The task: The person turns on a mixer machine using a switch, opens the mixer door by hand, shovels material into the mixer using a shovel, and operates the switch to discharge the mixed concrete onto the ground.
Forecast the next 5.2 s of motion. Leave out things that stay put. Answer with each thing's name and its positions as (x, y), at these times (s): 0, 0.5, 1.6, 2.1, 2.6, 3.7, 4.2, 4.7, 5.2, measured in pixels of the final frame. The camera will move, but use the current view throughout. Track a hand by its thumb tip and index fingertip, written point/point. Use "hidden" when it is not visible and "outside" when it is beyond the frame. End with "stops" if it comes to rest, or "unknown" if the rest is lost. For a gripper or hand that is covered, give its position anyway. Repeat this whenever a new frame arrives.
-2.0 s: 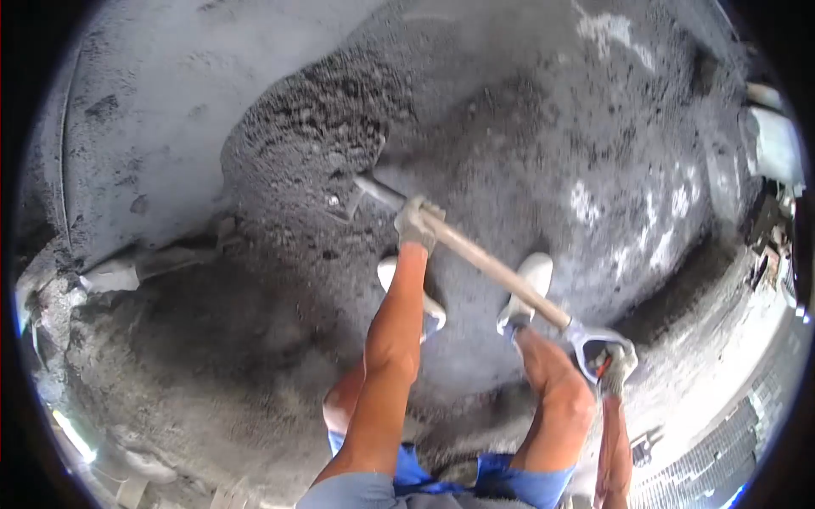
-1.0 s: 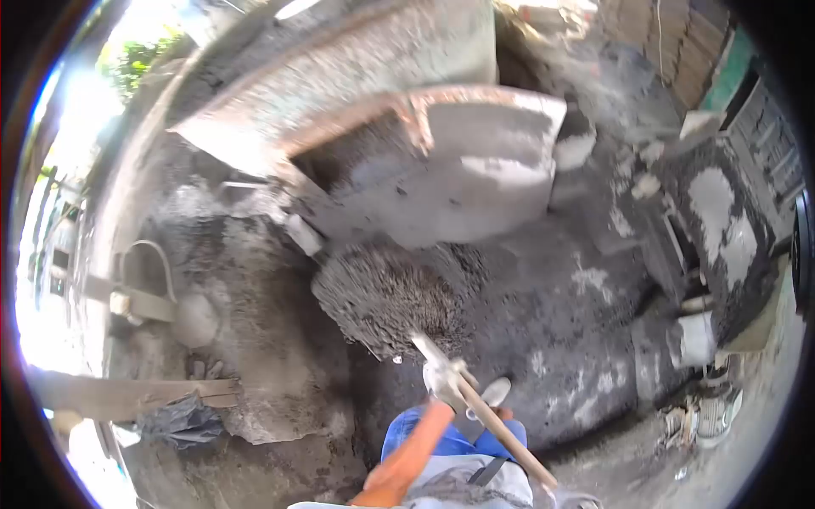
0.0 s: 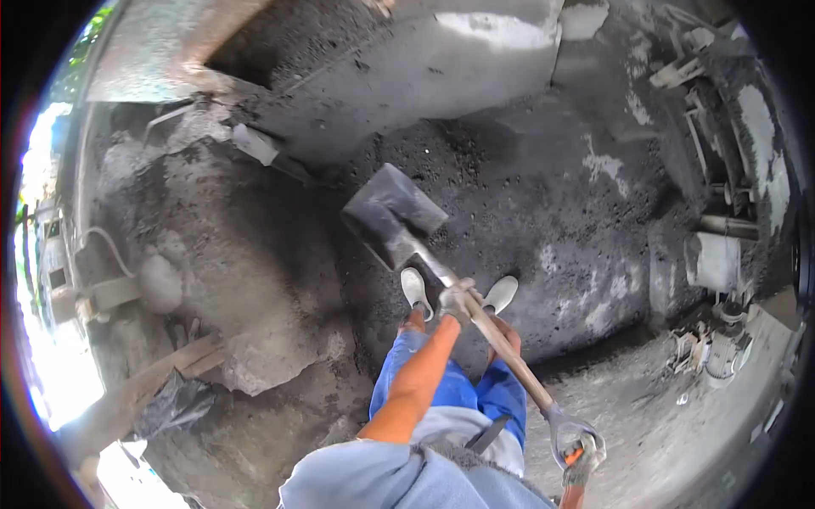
shovel with wooden shaft and D-grip: (469, 305) (501, 319) (412, 292) (439, 271) (531, 300) (473, 298) (165, 158) (395, 277) (317, 202)
left hand: (472, 281)/(470, 283) (500, 296)/(499, 300) (413, 276)/(420, 278) (426, 218)/(432, 224) (536, 289)/(536, 295) (493, 293)/(494, 298) (142, 137)/(179, 133) (406, 222)/(411, 223) (282, 189)/(306, 179)
right hand: (585, 436)/(589, 436) (577, 421)/(580, 424) (567, 408)/(565, 406) (617, 413)/(617, 406) (586, 431)/(588, 430) (581, 434)/(582, 435) (645, 421)/(634, 415) (686, 458)/(686, 383) (316, 172)/(321, 117)

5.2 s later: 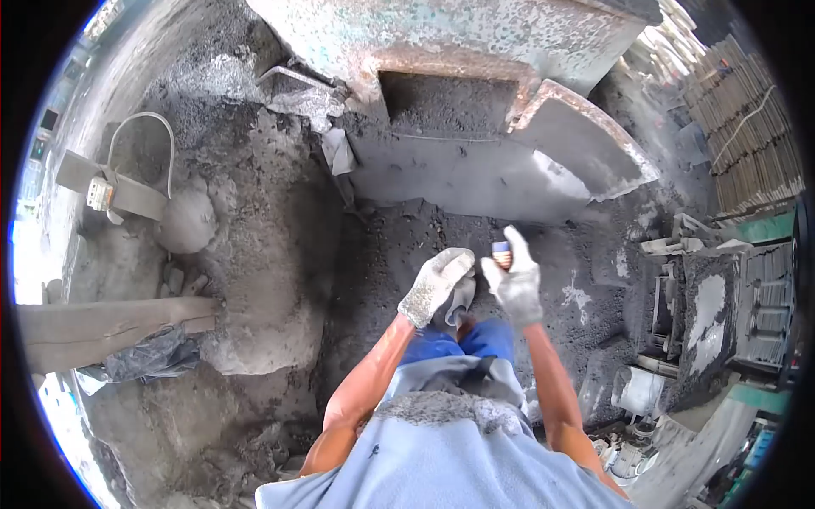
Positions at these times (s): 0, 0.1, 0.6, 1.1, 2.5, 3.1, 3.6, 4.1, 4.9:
shovel with wooden shaft and D-grip: (481, 277) (492, 256) (485, 236) (344, 213) (367, 219) (347, 225) (496, 230) (501, 270) (451, 267)
left hand: (469, 259)/(473, 256) (481, 258)/(481, 254) (481, 231)/(477, 224) (306, 210)/(308, 211) (328, 220)/(332, 212) (319, 222)/(321, 212) (523, 266)/(516, 253) (491, 263)/(489, 266) (433, 251)/(433, 253)
right hand: (491, 261)/(511, 233) (485, 258)/(497, 230) (486, 247)/(497, 229) (363, 225)/(360, 211) (391, 233)/(388, 222) (368, 239)/(364, 226) (568, 233)/(564, 227) (598, 306)/(601, 307) (547, 293)/(545, 293)

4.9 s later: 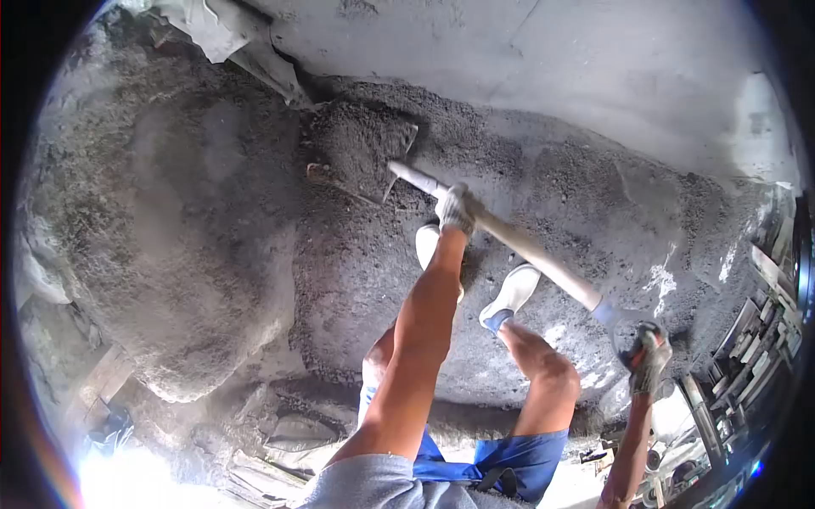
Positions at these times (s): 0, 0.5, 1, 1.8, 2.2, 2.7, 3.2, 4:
shovel with wooden shaft and D-grip: (497, 229) (453, 434) hidden (567, 308) (536, 270) (527, 186) (481, 269) hidden
left hand: (464, 184)/(465, 190) (409, 432)/(400, 420) unknown
right hand: (649, 336)/(645, 330) (637, 481)/(636, 474) unknown

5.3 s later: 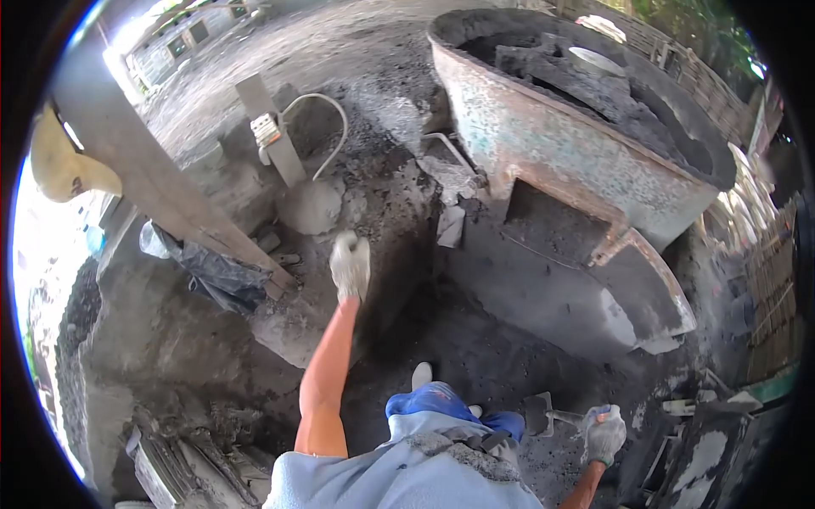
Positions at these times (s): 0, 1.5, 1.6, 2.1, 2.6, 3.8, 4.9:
shovel with wooden shaft and D-grip: (568, 417) (558, 402) (563, 407) (580, 436) (570, 458) (592, 449) (594, 448)
left hand: (362, 242)/(353, 238) (311, 182)/(311, 181) (352, 257)/(352, 256) (389, 422)/(392, 423) (396, 420)/(395, 426) (422, 472)/(422, 472) (424, 473)/(425, 473)
right hand: (600, 409)/(605, 416) (587, 406)/(591, 407) (590, 409)/(595, 412) (608, 439)/(614, 444) (591, 465)/(600, 466) (631, 441)/(638, 436) (630, 440)/(637, 435)

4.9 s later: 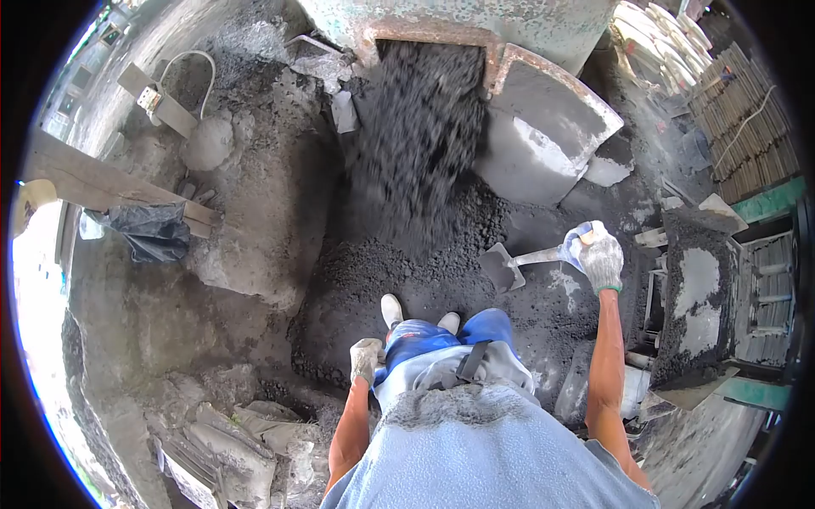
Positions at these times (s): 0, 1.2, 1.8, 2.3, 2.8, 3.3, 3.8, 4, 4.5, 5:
shovel with wooden shaft and D-grip: (541, 257) (621, 312) (646, 288) (641, 330) (594, 324) (534, 316) (492, 324) (466, 341) (470, 330) (524, 354)
left hand: (379, 343)/(382, 343) (582, 149)/(581, 153) (603, 104)/(598, 103) (460, 281)/(456, 281) (408, 338)/(407, 340) (358, 360)/(360, 357) (389, 357)/(390, 353) (449, 341)/(445, 326) (486, 333)/(484, 320) (545, 433)/(553, 411)
right hand: (581, 239)/(588, 232) (645, 326)/(653, 325) (657, 307)/(662, 309) (655, 337)/(657, 340) (619, 323)/(631, 321) (555, 310)/(567, 305) (491, 341)/(500, 322) (474, 324)/(477, 309) (515, 311)/(515, 309) (511, 327)/(506, 333)

